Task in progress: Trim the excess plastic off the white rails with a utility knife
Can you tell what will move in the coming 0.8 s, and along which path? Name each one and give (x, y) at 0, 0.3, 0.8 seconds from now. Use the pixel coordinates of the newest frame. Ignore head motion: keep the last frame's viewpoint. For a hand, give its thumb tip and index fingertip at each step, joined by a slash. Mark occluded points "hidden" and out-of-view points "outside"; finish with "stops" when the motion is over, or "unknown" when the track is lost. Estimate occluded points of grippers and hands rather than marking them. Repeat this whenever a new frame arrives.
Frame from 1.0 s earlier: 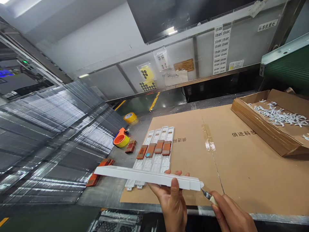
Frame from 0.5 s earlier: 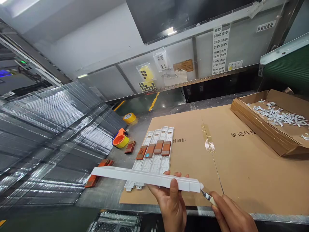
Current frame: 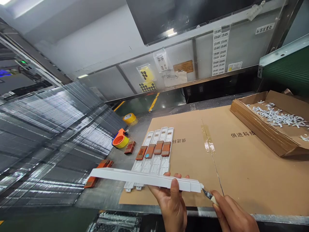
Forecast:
solid white plastic rail: (146, 179) (146, 179) (154, 180)
left hand: (171, 178)/(155, 174) (168, 178)/(152, 173) (179, 183)/(165, 178)

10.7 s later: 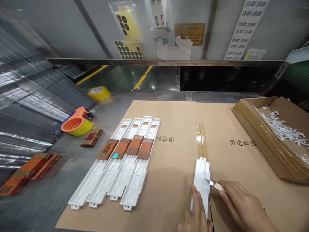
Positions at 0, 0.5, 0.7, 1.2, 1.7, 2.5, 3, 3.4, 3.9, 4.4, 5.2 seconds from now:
solid white plastic rail: hidden hidden hidden (202, 189) (201, 187) (202, 188) (202, 190) (202, 194) (200, 204) outside outside
cream-handled utility knife: (221, 188) (213, 188) (213, 188) (212, 197) (214, 201) (223, 201) (236, 187) (237, 177) (250, 186) stops
right hand: (223, 192)/(217, 186) (216, 189)/(214, 188) (215, 190)/(212, 187) (214, 194)/(202, 178) (219, 198)/(201, 186) (227, 201)/(209, 190) (231, 186)/(229, 180) (239, 184)/(236, 176) outside/(210, 203) outside outside

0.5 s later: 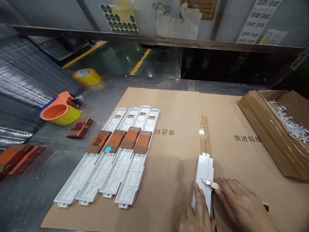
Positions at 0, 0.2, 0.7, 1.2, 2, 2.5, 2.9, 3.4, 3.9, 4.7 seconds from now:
solid white plastic rail: hidden hidden (204, 185) (203, 183) (204, 185) (205, 187) (206, 192) (206, 207) outside outside
cream-handled utility knife: (218, 188) (218, 187) (218, 197) (219, 202) (229, 201) (241, 185) (241, 175) (256, 185) stops
right hand: (222, 189)/(218, 187) (220, 189)/(216, 185) (219, 194)/(207, 177) (224, 198)/(205, 184) (232, 200)/(213, 188) (235, 184)/(232, 177) (243, 181)/(239, 172) outside/(213, 202) outside outside

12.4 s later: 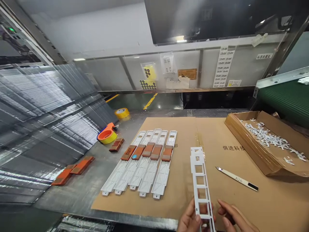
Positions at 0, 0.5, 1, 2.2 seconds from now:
white ladder-like slotted rail: hidden (199, 199) (196, 198) (195, 191)

